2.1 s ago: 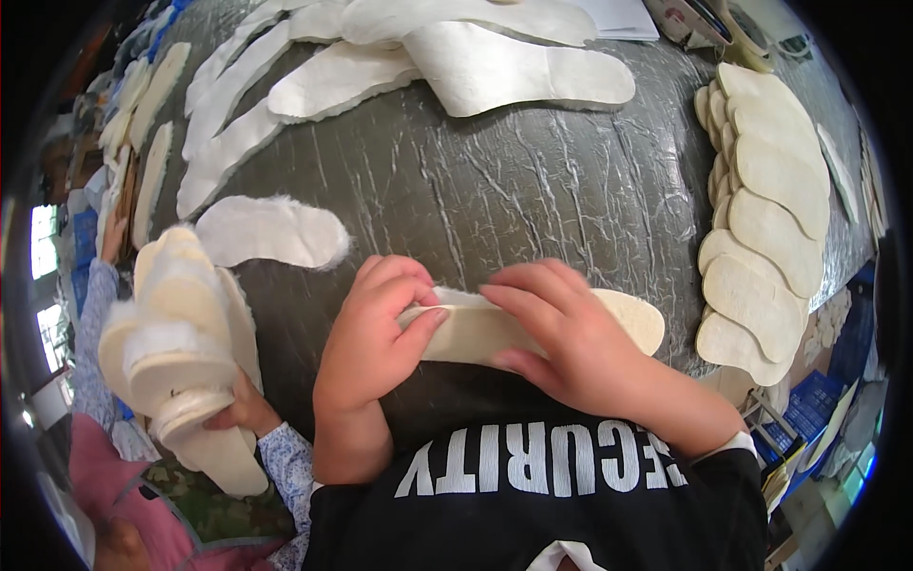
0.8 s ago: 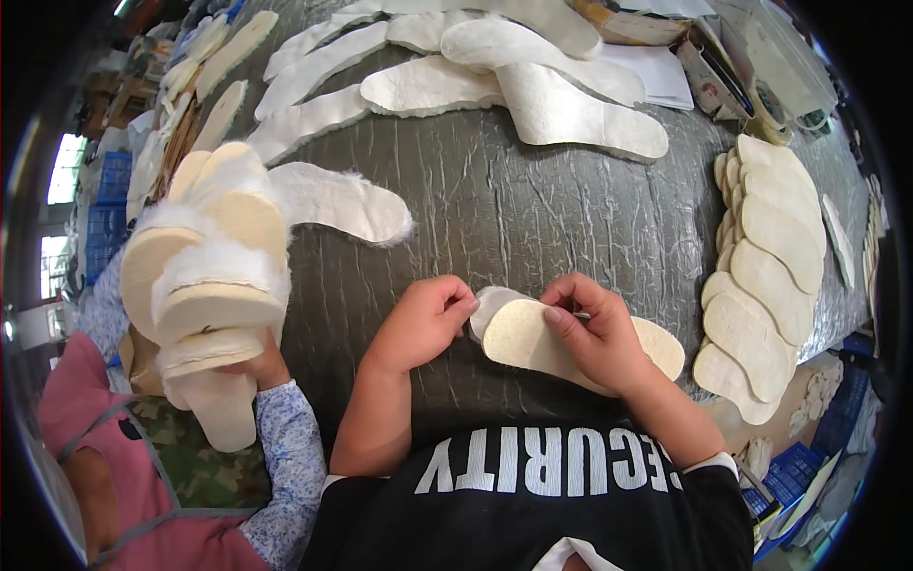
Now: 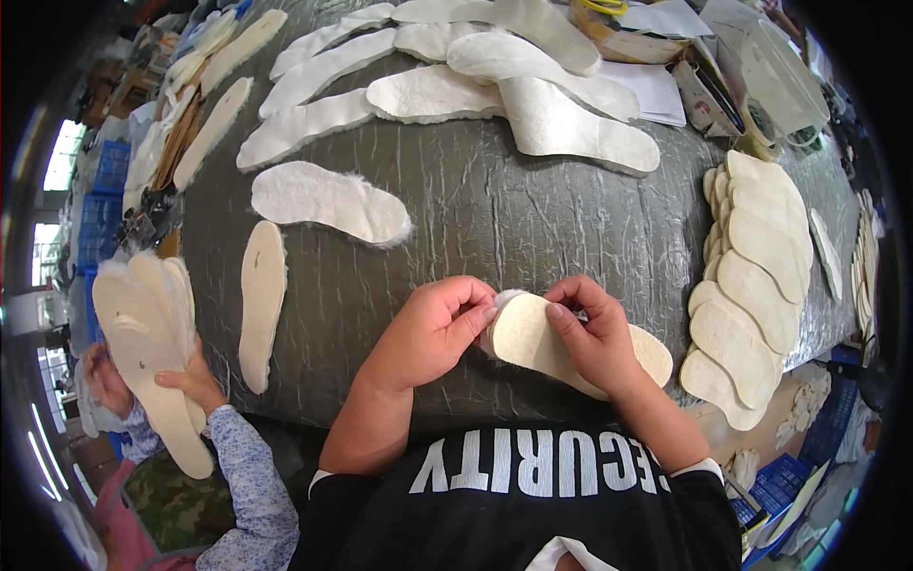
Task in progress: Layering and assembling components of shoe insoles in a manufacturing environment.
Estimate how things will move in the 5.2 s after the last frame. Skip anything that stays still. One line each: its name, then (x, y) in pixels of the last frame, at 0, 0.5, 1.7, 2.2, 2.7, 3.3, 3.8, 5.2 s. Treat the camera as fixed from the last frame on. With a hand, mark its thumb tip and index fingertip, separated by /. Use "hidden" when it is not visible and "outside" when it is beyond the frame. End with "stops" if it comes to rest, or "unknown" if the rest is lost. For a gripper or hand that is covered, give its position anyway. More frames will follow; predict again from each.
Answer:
cream felt insole: (576, 344) (578, 349) (545, 340) stops
red and yellow scissors: (603, 7) (603, 7) outside outside (705, 11) (710, 14) (700, 9) (625, 25)
black pen: hidden hidden hidden outside (656, 14) (658, 15) (653, 15) hidden
white paper slip: hidden (658, 22) (658, 22) (626, 29) (622, 42) (631, 41) (669, 21) (669, 21)
left hand: (490, 309)/(496, 315) (491, 314)/(494, 319) (554, 64)/(548, 54) (585, 20)/(584, 21) (600, 19)/(606, 23) (577, 28)/(583, 27) (578, 21)/(581, 17) (201, 217)/(201, 208)
right hand: (546, 312)/(547, 306) (538, 309)/(539, 306) (592, 32)/(593, 15) (673, 11)/(669, 9) (688, 33)/(686, 34) (686, 34)/(686, 36) (680, 30)/(681, 31) (695, 79)/(681, 52)

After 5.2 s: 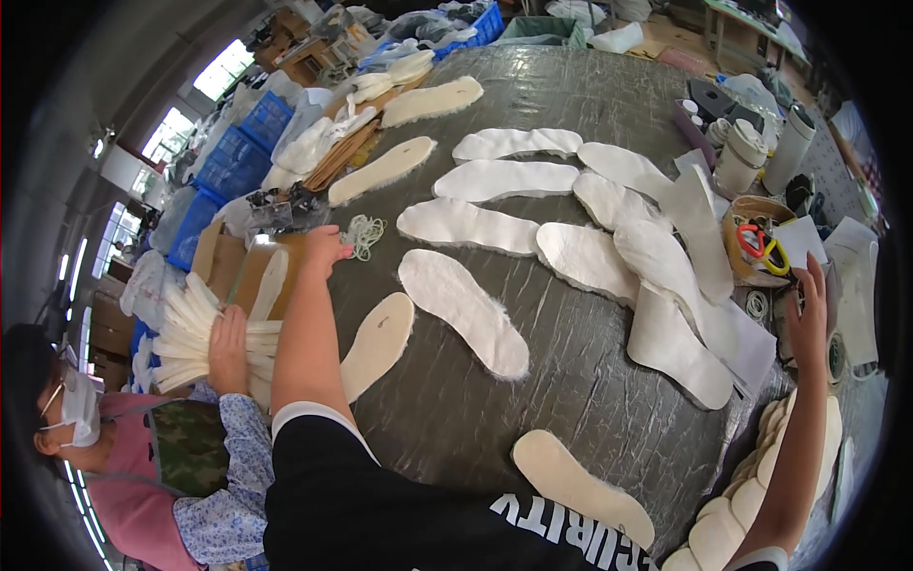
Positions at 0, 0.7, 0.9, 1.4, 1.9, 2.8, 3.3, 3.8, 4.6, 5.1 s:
small bunch of pale green rubber bands: (758, 304) (758, 304) (758, 304) (758, 304) (758, 304) (758, 304) (753, 310) (383, 225) (392, 213) hidden
left hand: (340, 238)/(342, 228) (486, 295)/(493, 291) (690, 320)/(691, 312) (734, 288)/(726, 286) (401, 210)/(396, 196) (699, 298)/(698, 293) (747, 309)/(740, 306) (380, 225)/(386, 227) (381, 204)/(357, 193) (398, 261)/(401, 264)
right hand: (799, 301)/(798, 272) (724, 559)/(750, 538) outside/(650, 562) (617, 537)/(624, 534) (638, 538)/(638, 537) (629, 541)/(631, 538) (631, 540)/(632, 537) (650, 540)/(649, 538) (655, 550)/(659, 541) (650, 546)/(649, 540)

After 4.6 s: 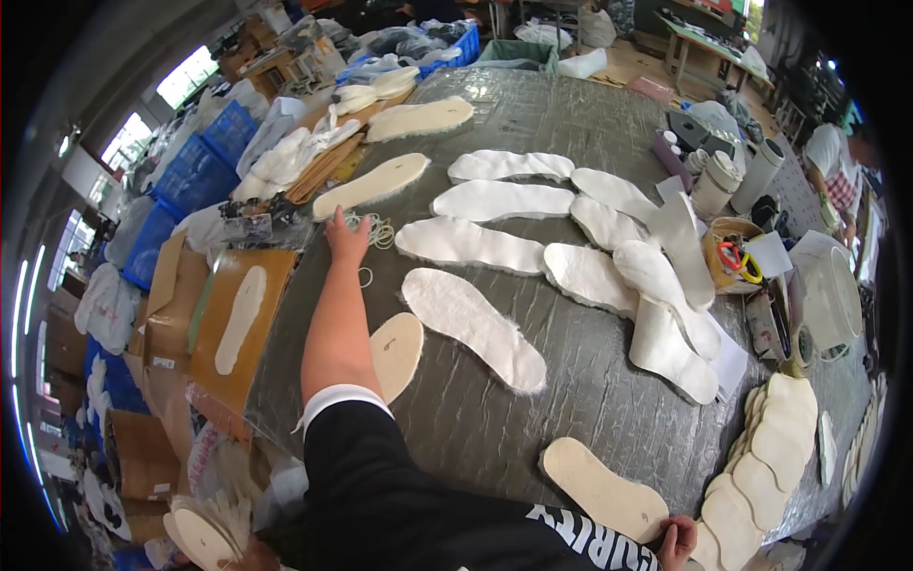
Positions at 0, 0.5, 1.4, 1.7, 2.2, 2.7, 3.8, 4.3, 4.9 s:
cream felt insole: (605, 490) (605, 490) (578, 488) (580, 499) (594, 492) hidden (560, 492) hidden hidden
white fleece insole liner: hidden hidden (588, 465) (592, 483) (610, 478) (589, 482) (558, 515) (283, 323) hidden
assembled fleece-backed insole: (395, 354) (395, 354) (395, 354) (395, 354) (395, 354) (395, 354) (395, 354) (395, 354) (295, 337)
left hand: (364, 219)/(338, 206) (408, 275)/(410, 278) (528, 459)/(539, 417) (538, 479)/(546, 453) (525, 463)/(525, 468) (550, 466)/(570, 437) (494, 479)/(499, 463) (250, 370)/(237, 370) (271, 368)/(245, 336)
right hand: (668, 529)/(670, 521) (668, 524)/(666, 518) (619, 507)/(640, 478) (625, 525)/(640, 515) (635, 516)/(645, 508) (558, 515)/(598, 464) (616, 536)/(638, 511) (638, 521)/(654, 499) (656, 528)/(669, 513)

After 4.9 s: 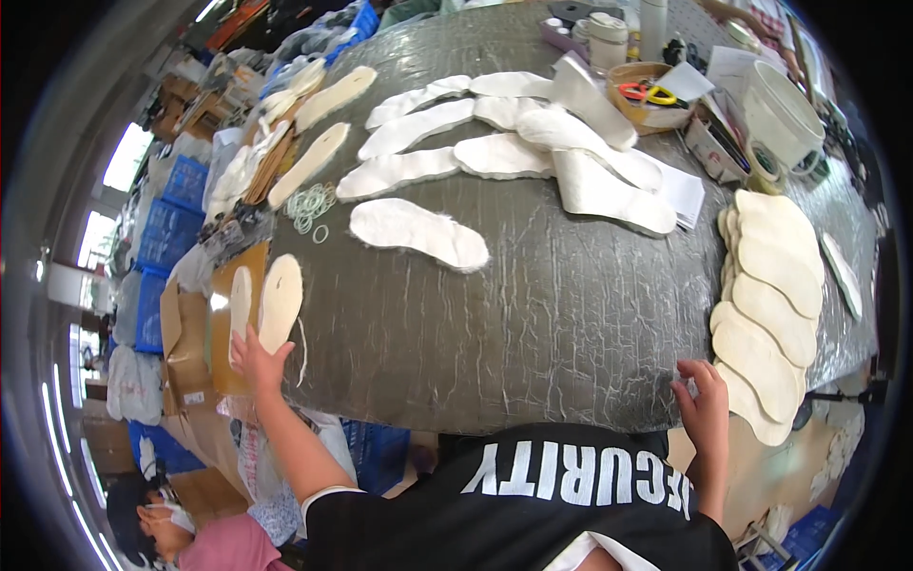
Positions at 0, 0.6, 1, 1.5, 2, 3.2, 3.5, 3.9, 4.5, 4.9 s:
white fleece insole liner: (419, 233) (475, 258) (531, 301) (555, 300) hidden (596, 333) (608, 330) (607, 329) (611, 333) (619, 325)
cream felt insole marked 6: (756, 365) (756, 365) (746, 369) (776, 373) (661, 355) (559, 316) (566, 320) (570, 324) stops
left hand: (274, 348)/(243, 328) (474, 301)/(486, 294) (435, 357)/(444, 357) (561, 311)/(558, 259) (601, 389)/(660, 324) (530, 385)/(523, 311) (538, 390)/(526, 315) (539, 394)/(531, 320) (538, 390)/(537, 319) (530, 385)/(547, 315)
right hand: (673, 390)/(681, 368) (733, 397)/(742, 388) (785, 410)/(790, 414) (817, 414)/(818, 407) (710, 305)/(713, 294) (603, 339)/(593, 339) (602, 330)/(598, 332) (597, 334)/(592, 333) (599, 333)/(594, 331) (611, 323)/(606, 320)

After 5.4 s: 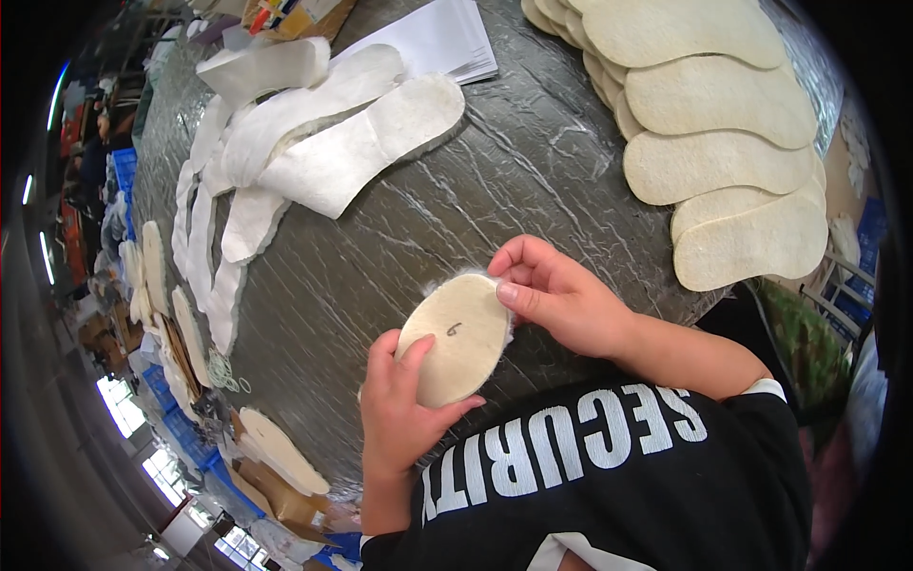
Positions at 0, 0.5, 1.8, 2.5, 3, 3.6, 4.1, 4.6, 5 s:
white fleece insole liner: (478, 280) (441, 338) (430, 340) (422, 326) (416, 329) (416, 325) (406, 311) (389, 330) (406, 318)
cream felt insole marked 6: (454, 340) (492, 364) (466, 356) (446, 360) (432, 345) (432, 348) (430, 307) (432, 307) (436, 311)
left hand: (478, 402)/(426, 341) (456, 402)/(433, 391) (417, 374)/(393, 346) (397, 350)/(394, 343) (388, 349)/(391, 350) (373, 341)/(380, 336) (494, 352)/(500, 324) (457, 377)/(466, 363) (360, 321)/(371, 315)
right hand: (497, 291)/(487, 280) (546, 321)/(532, 290) (545, 355)/(480, 298) (423, 359)/(414, 348) (397, 315)/(383, 311) (390, 309)/(384, 305) (357, 260)/(360, 268) (362, 275)/(365, 275) (371, 288)/(369, 281)

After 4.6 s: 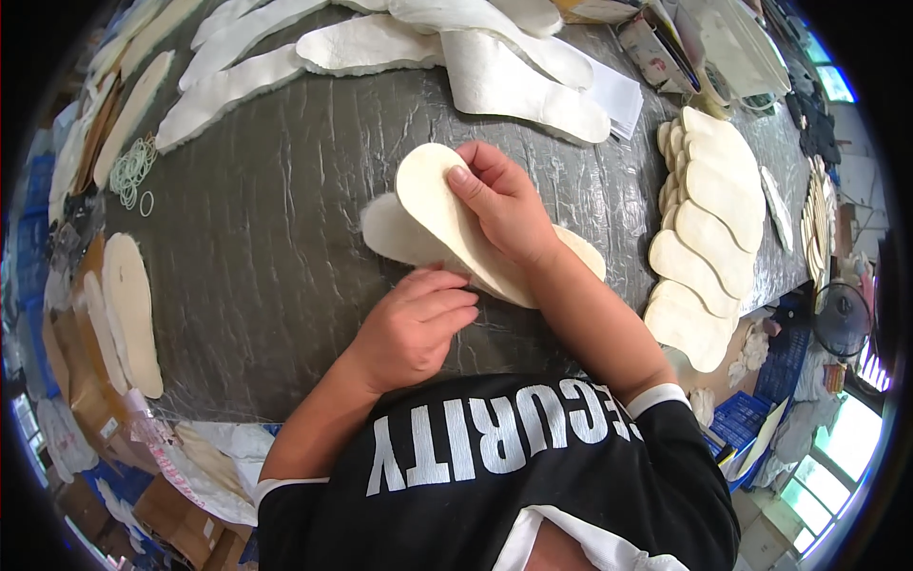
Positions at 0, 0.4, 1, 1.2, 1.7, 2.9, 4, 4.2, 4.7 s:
white fleece insole liner: (407, 237) (412, 241) (419, 249) (421, 248) (421, 247) (428, 255) (431, 255) (429, 257) (407, 266)
cream felt insole marked 6: (485, 240) (489, 245) (494, 255) (496, 256) (498, 256) (507, 282) (508, 285) (509, 287) (472, 293)
left hand: (446, 320)/(472, 308) (365, 213)/(372, 217) (381, 219)/(395, 217) (387, 215)/(400, 216) (389, 219)/(410, 214) (407, 235)/(422, 249) (409, 238)/(420, 250) (410, 238)/(421, 255) (354, 280)/(353, 293)
right hand: (448, 170)/(440, 174) (444, 187)/(438, 181) (458, 208)/(451, 193) (461, 212)/(452, 195) (460, 215)/(452, 195) (463, 272)/(462, 247) (470, 274)/(471, 251) (467, 274)/(467, 251) (472, 302)/(477, 219)

